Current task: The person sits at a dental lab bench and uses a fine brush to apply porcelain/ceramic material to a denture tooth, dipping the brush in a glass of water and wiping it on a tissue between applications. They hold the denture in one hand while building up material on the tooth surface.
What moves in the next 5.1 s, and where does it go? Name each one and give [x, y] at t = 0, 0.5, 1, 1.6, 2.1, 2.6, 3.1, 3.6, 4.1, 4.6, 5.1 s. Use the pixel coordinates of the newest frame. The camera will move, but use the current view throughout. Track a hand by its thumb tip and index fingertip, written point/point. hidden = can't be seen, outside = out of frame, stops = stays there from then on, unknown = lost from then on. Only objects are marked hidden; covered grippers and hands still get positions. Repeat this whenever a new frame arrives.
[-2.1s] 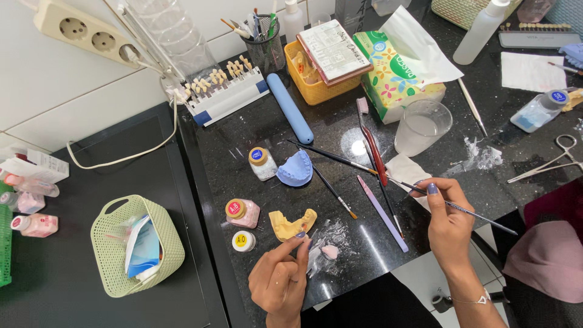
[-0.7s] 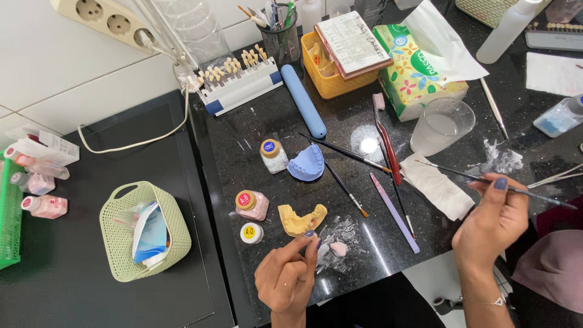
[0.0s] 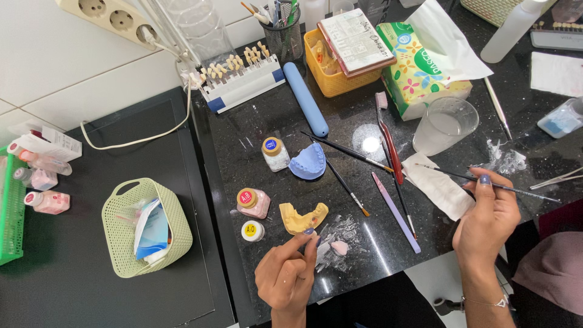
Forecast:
thin black brush with pale tip: [488, 184] [488, 184] [490, 186] [404, 238] [419, 228] [374, 158] [354, 181] stops
fine black brush with reddish tip: [399, 193] [399, 193] [399, 193] [399, 193] [399, 193] [399, 193] [399, 193] [399, 193] [380, 189] [380, 190] [404, 180]
small ivory denture tooth: [315, 234] [317, 234] [317, 235] [324, 234] [295, 245] [334, 192] [339, 209] [345, 211] [339, 212] [337, 211] [334, 208]
flat pink and lilac stick: [396, 212] [396, 212] [396, 212] [396, 212] [396, 212] [396, 212] [396, 212] [396, 212] [372, 217] [371, 216] [363, 219]
left hand: [317, 239]/[300, 270] [318, 239]/[301, 269] [321, 240]/[301, 269] [325, 239]/[304, 271] [287, 247]/[264, 242] [329, 188]/[303, 190] [334, 205]/[303, 203] [338, 208]/[308, 206] [336, 208]/[302, 208] [333, 208]/[301, 209] [329, 205]/[299, 207]
right hand: [484, 180]/[477, 174] [496, 180]/[479, 179] [502, 184]/[486, 179] [388, 234]/[394, 231] [388, 199]/[383, 184] [369, 148]/[354, 141] [369, 143]/[370, 131] [379, 154]/[383, 143] [378, 150]/[381, 138] [376, 151]/[373, 136] [374, 161]/[377, 145]

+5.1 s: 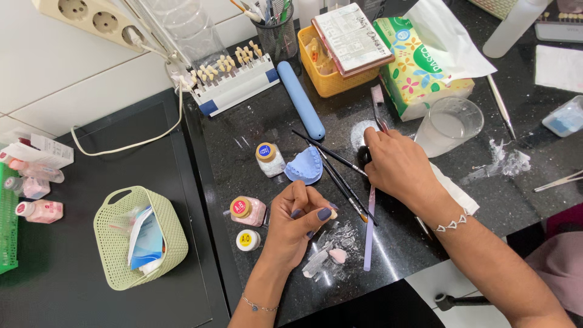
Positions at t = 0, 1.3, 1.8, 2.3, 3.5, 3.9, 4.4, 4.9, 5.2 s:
fine black brush with reddish tip: [404, 187] [433, 143] [375, 228] [397, 233] [383, 235] [384, 235] [385, 233] stops
small ivory denture tooth: [332, 214] [333, 220] [337, 242] [347, 248] stops
left hand: [327, 211]/[296, 213] [323, 215]/[298, 216] [324, 235]/[305, 228] [334, 244]/[306, 234] [335, 239]/[303, 229] stops
right hand: [373, 162]/[376, 146] [491, 176]/[452, 161] [377, 237]/[366, 228] [409, 249]/[397, 243] [381, 244]/[380, 245] [382, 245]/[380, 245] [388, 244]/[384, 242] [394, 239]/[389, 239] [399, 232]/[387, 236]

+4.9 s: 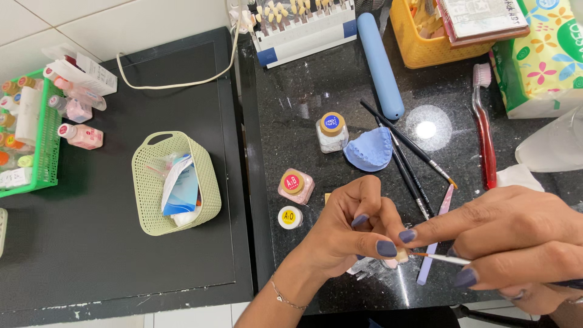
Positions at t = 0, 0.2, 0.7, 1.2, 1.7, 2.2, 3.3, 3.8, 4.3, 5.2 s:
fine black brush with reddish tip: [510, 272] [511, 271] outside outside outside [576, 259] outside [483, 283] [508, 265] [455, 287]
small ivory denture tooth: [402, 254] [400, 251] [390, 236] [385, 234] [387, 231] [387, 230] [397, 231] [394, 231] [381, 237] [400, 263]
left hand: [390, 244]/[356, 219] [388, 242]/[354, 218] [381, 231]/[347, 208] [377, 228]/[341, 208] [378, 227]/[342, 207] [378, 225]/[342, 206] [387, 225]/[349, 208] [380, 226]/[348, 210] [367, 231]/[342, 218] [384, 254]/[352, 235]
right hand: [483, 266]/[476, 265] [496, 263]/[475, 262] outside outside [572, 227]/[571, 210] [546, 247]/[545, 229] [579, 230]/[564, 228] [454, 274]/[448, 250] [466, 262]/[450, 246] [468, 297]/[467, 283]

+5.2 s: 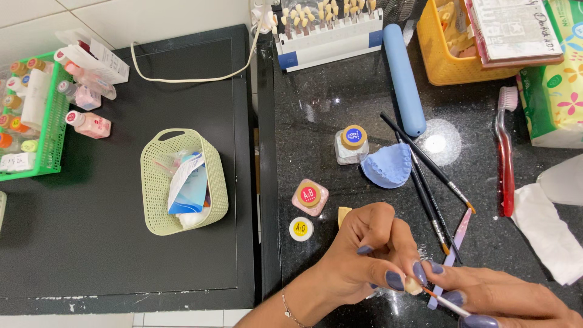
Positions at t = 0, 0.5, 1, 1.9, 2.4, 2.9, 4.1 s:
right hand: [475, 324]/[475, 309] outside/[468, 315] outside/[464, 309] [466, 319]/[441, 292] [474, 323]/[451, 293] [463, 315]/[440, 290] [458, 311]/[442, 293]

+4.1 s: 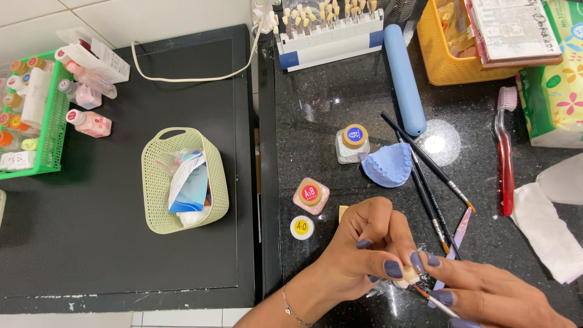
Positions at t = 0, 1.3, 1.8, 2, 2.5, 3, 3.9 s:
fine black brush with reddish tip: [453, 314] [490, 299] [516, 277] [509, 284] [469, 310] [464, 306] hidden
small ivory denture tooth: [411, 274] [415, 266] [411, 227] [411, 242] [407, 280] [408, 279] [389, 263]
left hand: [396, 262]/[362, 243] [403, 258]/[362, 236] [399, 221]/[357, 215] [398, 236]/[359, 221] [394, 271]/[360, 242] [394, 271]/[360, 243] [382, 256]/[351, 231]
right hand: [457, 310]/[442, 292] [481, 298]/[488, 279] [486, 255]/[504, 257] [484, 273]/[498, 263] [480, 325]/[479, 301] [473, 323]/[474, 302] unknown

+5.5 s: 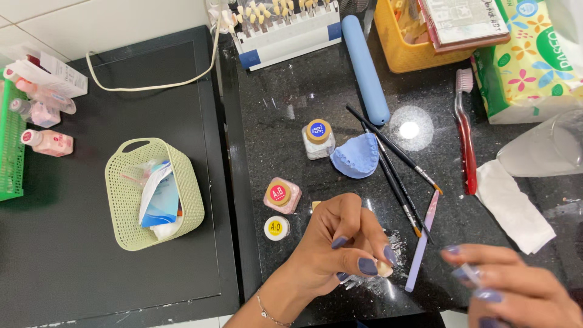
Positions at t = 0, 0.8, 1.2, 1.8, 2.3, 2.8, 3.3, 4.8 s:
fine black brush with reddish tip: [481, 287] [437, 298] [438, 298] [442, 299] [439, 300] [442, 302] [444, 302] [437, 299]
small ivory denture tooth: [383, 269] [394, 273] [396, 273] [397, 273] [396, 272] [398, 274] [398, 272] [398, 266]
left hand: [372, 263]/[339, 236] [378, 266]/[344, 244] [379, 264]/[343, 244] [380, 265]/[342, 246] [379, 264]/[342, 246] [380, 267]/[344, 244] [380, 263]/[345, 243] [385, 259]/[344, 243]
right hand: [482, 304]/[487, 288] [446, 310]/[453, 297] [450, 315]/[450, 297] [447, 311]/[456, 297] [441, 311]/[449, 297] [446, 317]/[445, 306] [449, 321]/[442, 304] [450, 322]/[446, 300]

